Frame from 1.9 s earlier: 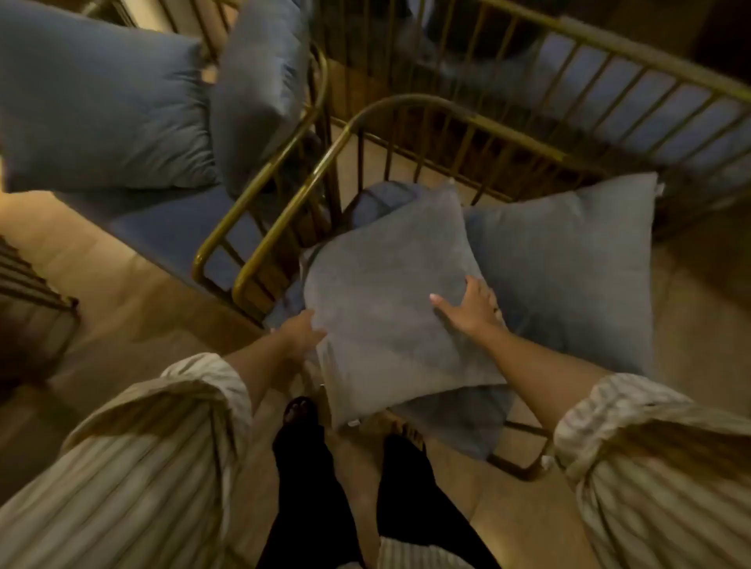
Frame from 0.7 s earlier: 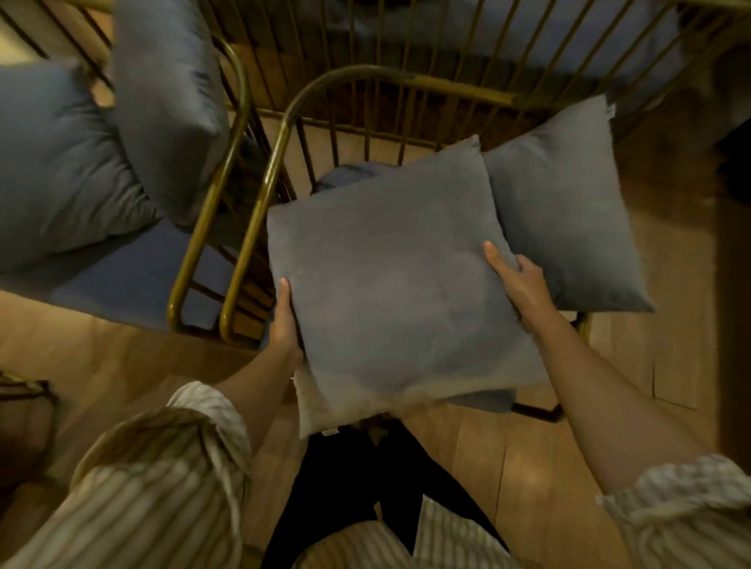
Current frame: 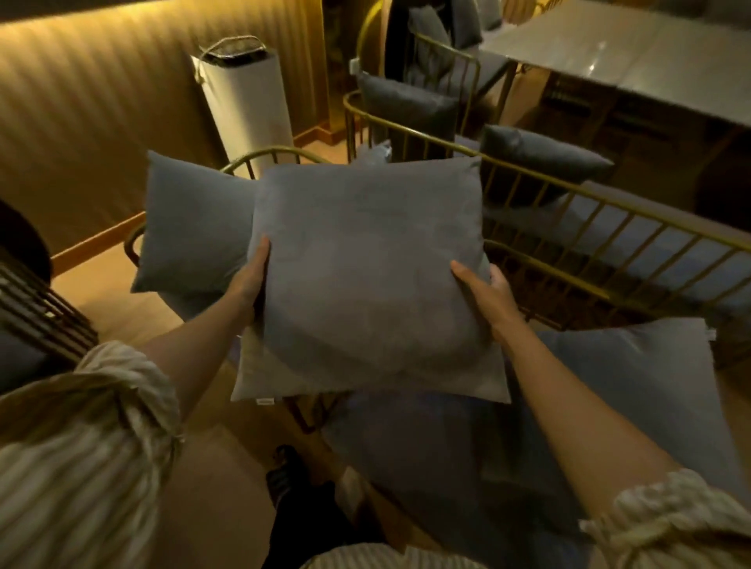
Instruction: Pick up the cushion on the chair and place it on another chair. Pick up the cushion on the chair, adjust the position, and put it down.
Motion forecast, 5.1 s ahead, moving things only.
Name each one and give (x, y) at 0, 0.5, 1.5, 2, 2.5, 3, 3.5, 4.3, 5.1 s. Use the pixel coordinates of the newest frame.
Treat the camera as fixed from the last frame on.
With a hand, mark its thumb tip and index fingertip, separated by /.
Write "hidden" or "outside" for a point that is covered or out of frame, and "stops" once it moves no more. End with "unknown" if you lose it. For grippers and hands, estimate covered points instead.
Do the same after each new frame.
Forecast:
grey square velvet cushion: (373, 279) (292, 236) (278, 253) stops
grey square velvet cushion: (645, 405) (645, 405) (645, 405) (645, 405) (645, 405) (585, 430) (612, 446) (463, 441) (462, 444)
left hand: (269, 232)/(274, 261) (181, 149)/(185, 181) (342, 213)/(342, 189) (446, 316)/(445, 305) (500, 378)/(496, 399) unknown
right hand: (452, 261)/(468, 261) (303, 169)/(334, 167) (405, 234)/(416, 229) (596, 410)/(607, 415) (661, 414)/(716, 432) (663, 420)/(724, 429) (675, 409)/(706, 420) (551, 454)/(553, 464) (530, 473)/(532, 494)

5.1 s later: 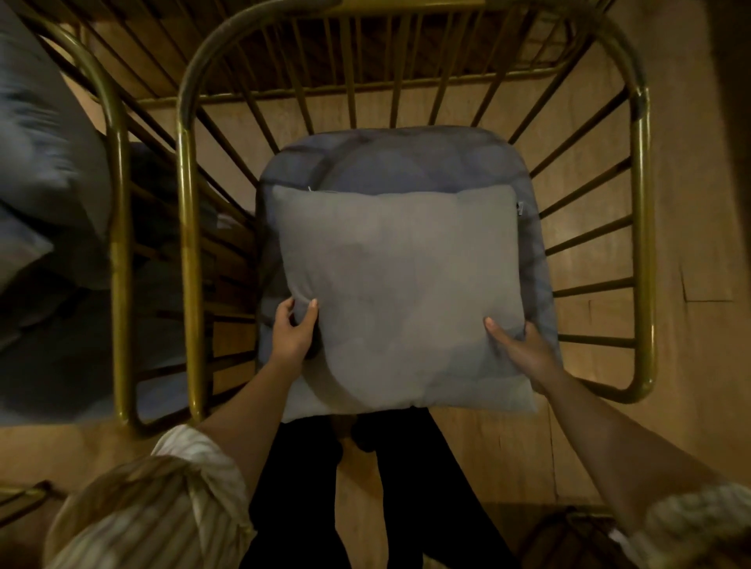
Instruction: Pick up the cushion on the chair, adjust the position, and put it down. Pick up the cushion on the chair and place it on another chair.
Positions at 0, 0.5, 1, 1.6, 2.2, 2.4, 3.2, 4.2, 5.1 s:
grey square velvet cushion: (18, 258) (18, 258) (18, 258) outside outside outside (404, 29) (402, 94) (413, 98)
grey square velvet cushion: (405, 299) (404, 300) (429, 249) stops
left hand: (315, 301)/(294, 297) (298, 321)/(271, 311) outside outside outside outside outside/(163, 2) (315, 46)/(270, 69) outside
right hand: (489, 317)/(494, 316) (480, 279)/(494, 282) (215, 189)/(221, 201) outside outside outside outside (503, 59)/(525, 70) (125, 99)/(129, 93)

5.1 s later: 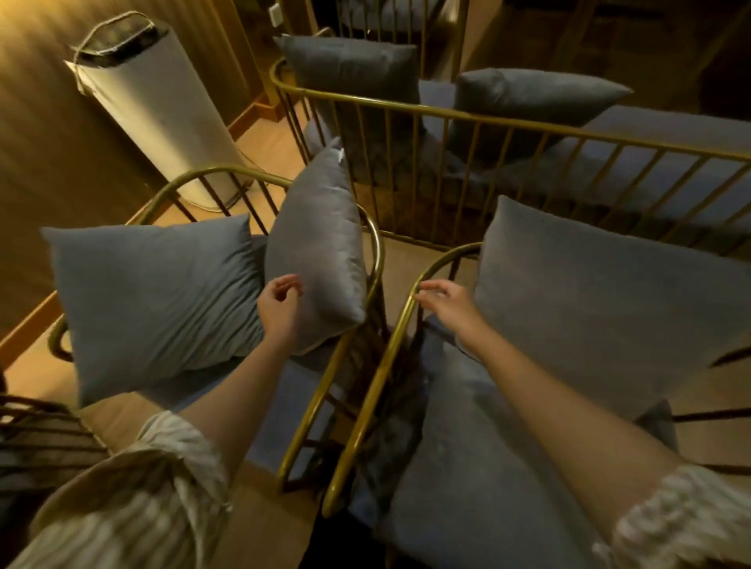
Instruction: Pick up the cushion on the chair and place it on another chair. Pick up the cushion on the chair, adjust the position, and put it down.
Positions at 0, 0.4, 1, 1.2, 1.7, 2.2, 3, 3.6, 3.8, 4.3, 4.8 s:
grey velvet cushion with white tag: (317, 252) (317, 252) (314, 252) (313, 251) (308, 265) (412, 352) (535, 476) (572, 413) stops
left hand: (295, 290)/(298, 281) (257, 281)/(259, 279) (266, 257)/(285, 268) (265, 257)/(283, 262) (232, 248)/(252, 264) (321, 309)/(328, 310) (465, 424)/(422, 396) (241, 378)/(236, 368) (161, 352)/(160, 344) (78, 292)/(63, 296) (102, 282)/(78, 285)
right hand: (419, 296)/(418, 289) (311, 255)/(354, 226) (301, 250)/(348, 221) (301, 251)/(350, 222) (335, 265)/(383, 246) (488, 397)/(540, 376) (630, 544)/(689, 534) (422, 381)/(433, 368) (311, 338)/(322, 326) (217, 302)/(237, 294) (227, 275)/(257, 282)

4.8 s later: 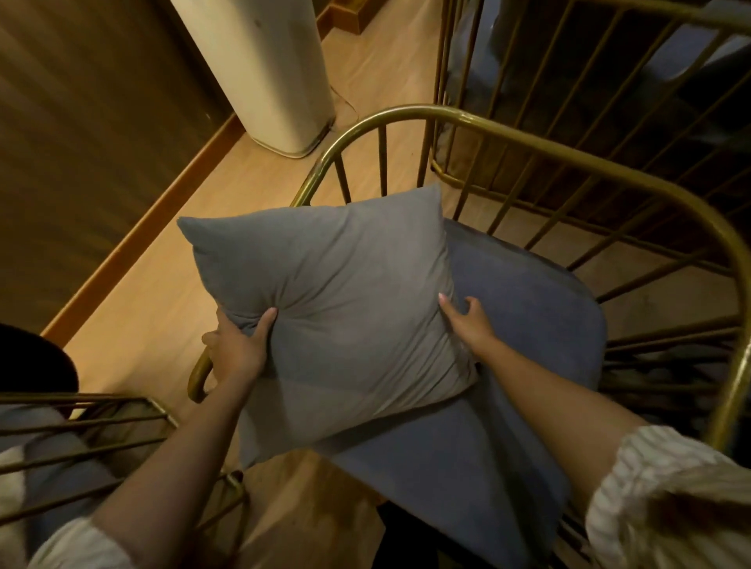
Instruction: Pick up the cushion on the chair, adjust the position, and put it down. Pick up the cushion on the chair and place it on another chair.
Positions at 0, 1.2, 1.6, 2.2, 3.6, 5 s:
grey velvet cushion with white tag: outside outside outside outside outside (536, 194)
wrinkled grey velvet cushion: (340, 317) (429, 393) (428, 392) (427, 383) stops
left hand: (273, 306)/(226, 304) (381, 334)/(348, 300) (378, 343)/(328, 318) (527, 459)/(483, 408) outside (465, 112)/(408, 141)
right hand: (440, 293)/(464, 298) (526, 432)/(521, 426) (544, 416)/(532, 416) outside outside (681, 202)/(683, 224)

